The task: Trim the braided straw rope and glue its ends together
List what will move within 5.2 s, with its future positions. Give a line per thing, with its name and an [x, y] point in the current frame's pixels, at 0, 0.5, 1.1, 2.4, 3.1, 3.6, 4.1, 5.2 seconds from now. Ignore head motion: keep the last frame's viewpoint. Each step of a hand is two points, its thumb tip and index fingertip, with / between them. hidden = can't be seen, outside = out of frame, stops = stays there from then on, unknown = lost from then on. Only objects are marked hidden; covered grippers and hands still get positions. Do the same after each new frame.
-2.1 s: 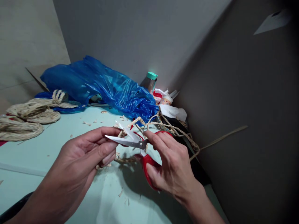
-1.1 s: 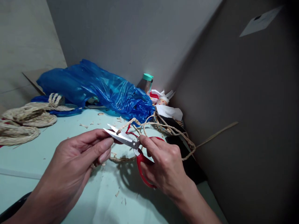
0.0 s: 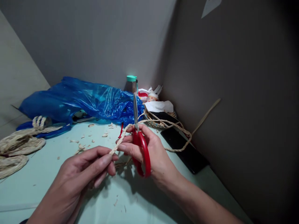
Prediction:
red-handled scissors: [137, 132] [140, 128] [150, 120] [126, 144] [125, 146] [124, 148] [124, 148] [140, 130]
braided straw rope: [125, 131] [131, 132] [135, 131] [122, 123] [115, 124] [117, 124] [117, 123] [127, 139]
left hand: [114, 156]/[114, 158] [121, 157]/[121, 173] [120, 162]/[123, 157] [102, 157]/[102, 147] [103, 152]/[107, 156] [102, 152]/[108, 156] [103, 154]/[103, 149] [121, 164]/[121, 174]
right hand: [115, 149]/[130, 130] [120, 147]/[135, 130] [130, 132]/[143, 123] [134, 147]/[127, 141] [134, 155]/[125, 144] [132, 152]/[126, 140] [134, 148]/[128, 142] [116, 148]/[134, 130]

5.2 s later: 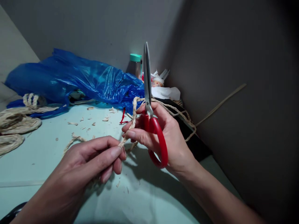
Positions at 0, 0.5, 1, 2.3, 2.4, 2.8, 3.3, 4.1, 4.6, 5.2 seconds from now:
red-handled scissors: [150, 113] [159, 105] [136, 121] [134, 137] [134, 135] [133, 134] [132, 133] [133, 132] [155, 110] [167, 103]
braided straw rope: [133, 123] [137, 123] [113, 120] [119, 148] [118, 148] [115, 149] [118, 116] [118, 117] [129, 132] [131, 128]
right hand: [121, 132]/[142, 114] [133, 121]/[151, 108] [132, 136]/[132, 123] [147, 145]/[134, 142] [146, 144]/[135, 140] [145, 143]/[131, 132] [141, 139]/[130, 129] [142, 142]/[132, 135] [128, 124]/[143, 112] [137, 113]/[152, 107]

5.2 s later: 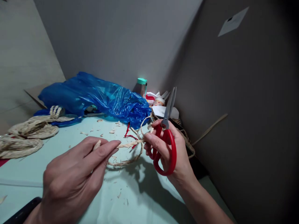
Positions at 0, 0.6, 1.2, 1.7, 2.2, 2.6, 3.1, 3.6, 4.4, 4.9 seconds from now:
red-handled scissors: [165, 126] [147, 136] [132, 145] [133, 146] [136, 142] [134, 142] [153, 130] [166, 123] [163, 124] [160, 127]
braided straw rope: [138, 142] [133, 146] [123, 124] [123, 121] [127, 124] [127, 124] [134, 136] [141, 139] [140, 141] [138, 145]
left hand: [107, 152]/[121, 143] [122, 150]/[123, 157] [108, 145]/[110, 137] [112, 147]/[116, 136] [117, 147]/[119, 157] [116, 145]/[119, 149] [126, 152]/[127, 155] [121, 153]/[125, 151] [122, 159]/[122, 145] [120, 156]/[123, 154]
right hand: [144, 132]/[154, 128] [133, 142]/[142, 135] [136, 155]/[132, 134] [133, 158]/[130, 135] [136, 154]/[136, 129] [140, 149]/[135, 138] [133, 140]/[142, 133] [145, 134]/[154, 126] [145, 134]/[154, 125] [142, 137]/[150, 126]

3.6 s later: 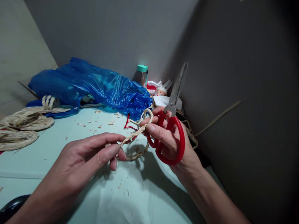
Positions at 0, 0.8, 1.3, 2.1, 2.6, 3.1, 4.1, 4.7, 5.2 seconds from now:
red-handled scissors: [170, 111] [167, 112] [163, 116] [159, 118] [162, 116] [142, 128] [142, 132] stops
braided straw rope: [142, 129] [140, 132] [138, 136] [136, 136] [138, 134] [112, 112] [112, 108] [115, 109] [116, 109]
left hand: [119, 145]/[124, 143] [120, 152]/[120, 137] [118, 149]/[121, 146] [126, 153]/[118, 154] [115, 142]/[115, 141] [98, 125]/[91, 131] [90, 123]/[85, 133] [94, 127]/[89, 134] [90, 129]/[85, 134]
right hand: [145, 124]/[155, 115] [145, 124]/[156, 114] [142, 127]/[151, 116] [137, 130]/[149, 117] [140, 129]/[153, 117] [137, 138]/[141, 126] [149, 131]/[141, 121] stops

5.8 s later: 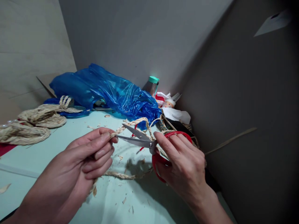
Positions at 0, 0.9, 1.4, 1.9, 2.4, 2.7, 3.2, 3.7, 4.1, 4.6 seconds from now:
red-handled scissors: [153, 146] [151, 145] [145, 144] [162, 142] [176, 137] [183, 135] [172, 133] [147, 148] stops
braided straw rope: [137, 122] [136, 122] [140, 119] [147, 150] [155, 146] [157, 143] [154, 135] [140, 121] [141, 126] [145, 128]
left hand: [118, 141]/[109, 141] [118, 138]/[105, 146] [124, 138]/[122, 141] [144, 153]/[140, 157] [144, 158]/[143, 159] [140, 154]/[140, 155] [136, 152]/[135, 153] [124, 145]/[126, 137] [130, 150]/[131, 143] [128, 152]/[127, 150]
right hand: [159, 147]/[153, 135] [159, 146]/[153, 134] [155, 147]/[147, 142] [145, 148]/[153, 137] [159, 147]/[165, 131] [159, 149]/[170, 128] [152, 145]/[160, 132] [152, 162]/[148, 152] [154, 159]/[146, 142] [156, 154]/[147, 141]

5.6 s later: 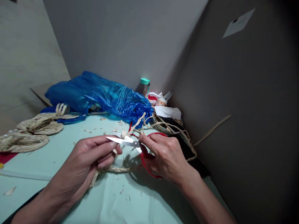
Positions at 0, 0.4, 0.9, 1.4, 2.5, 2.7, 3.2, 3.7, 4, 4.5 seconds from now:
red-handled scissors: [138, 144] [141, 138] [141, 138] [140, 142] [149, 130] [152, 130] [146, 135] stops
braided straw rope: [135, 126] [137, 123] [134, 120] [132, 123] [129, 127] [131, 126] [128, 129] [135, 138] stops
left hand: [120, 144]/[121, 145] [124, 141]/[124, 141] [121, 145]/[118, 141] [121, 145]/[120, 148] [119, 136]/[122, 136] [118, 134]/[122, 134] [119, 141]/[117, 136] [132, 153]/[129, 151] [131, 151]/[127, 150] [129, 151]/[127, 141]
right hand: [148, 151]/[141, 144] [150, 147]/[142, 141] [148, 149]/[140, 137] [147, 148]/[139, 134] [153, 139]/[148, 134] [152, 139]/[149, 135] [148, 146]/[143, 139] [127, 153]/[138, 136] [129, 151]/[142, 135] [130, 151]/[143, 133]

